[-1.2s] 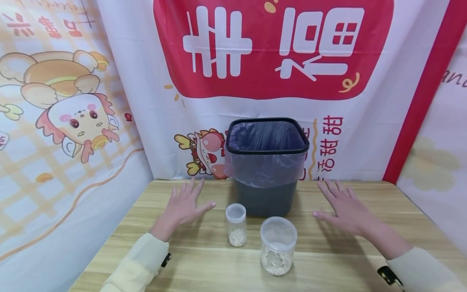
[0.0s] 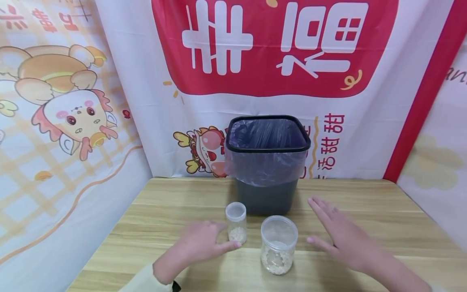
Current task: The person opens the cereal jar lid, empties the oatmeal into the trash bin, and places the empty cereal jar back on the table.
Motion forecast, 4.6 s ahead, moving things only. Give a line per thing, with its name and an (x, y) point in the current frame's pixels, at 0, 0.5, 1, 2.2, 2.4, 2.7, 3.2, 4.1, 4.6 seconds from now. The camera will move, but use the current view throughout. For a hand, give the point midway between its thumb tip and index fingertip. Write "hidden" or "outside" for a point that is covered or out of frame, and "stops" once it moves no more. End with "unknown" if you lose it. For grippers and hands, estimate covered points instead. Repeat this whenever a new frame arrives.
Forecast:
left hand: (231, 235) (255, 251) (275, 248) (280, 244) (279, 243) (280, 246) (281, 248) (279, 249) (281, 244)
right hand: (302, 218) (290, 227) (280, 228) (273, 228) (274, 226) (277, 226) (278, 230) (282, 229) (281, 226)

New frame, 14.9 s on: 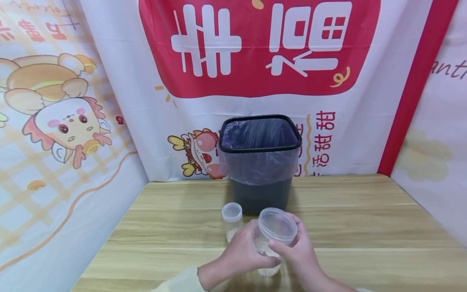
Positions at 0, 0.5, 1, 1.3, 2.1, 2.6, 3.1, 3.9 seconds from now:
large translucent round jar lid: (278, 225) (278, 226) (279, 225) (279, 225) (277, 227) (278, 226) (278, 226) (294, 211)
right hand: (273, 226) (271, 226) (275, 224) (272, 226) (274, 228) (274, 226) (273, 226) (290, 213)

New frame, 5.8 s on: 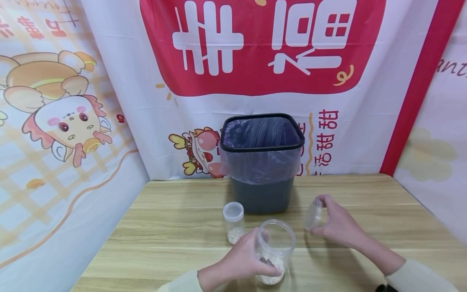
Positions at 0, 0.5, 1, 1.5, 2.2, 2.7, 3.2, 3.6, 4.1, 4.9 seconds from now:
large translucent round jar lid: (314, 214) (318, 218) (321, 221) (319, 224) (317, 227) (318, 228) stops
left hand: (271, 254) (269, 254) (267, 256) (267, 257) (266, 257) (267, 257) (266, 254) (267, 248) stops
right hand: (308, 215) (312, 215) (315, 221) (318, 223) (313, 228) (312, 229) (311, 223) (305, 227) (296, 235) (288, 242)

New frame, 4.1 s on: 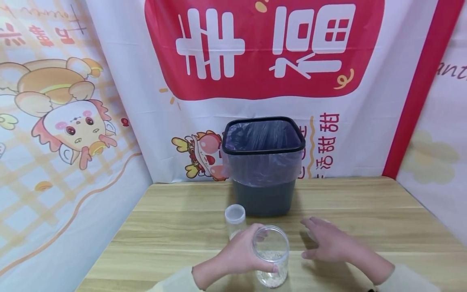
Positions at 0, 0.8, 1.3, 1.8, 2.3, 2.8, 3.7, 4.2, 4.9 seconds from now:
large clear plastic oatmeal jar: (271, 256) (276, 254) (277, 252) (276, 251) (278, 251) (278, 251) (281, 238) (293, 216) (311, 158)
left hand: (270, 250) (267, 247) (266, 246) (263, 247) (261, 244) (251, 212) (239, 151) (235, 145) (235, 147)
right hand: (298, 237) (289, 243) (276, 251) (271, 253) (272, 253) (273, 253) (280, 246) (290, 224) (306, 164)

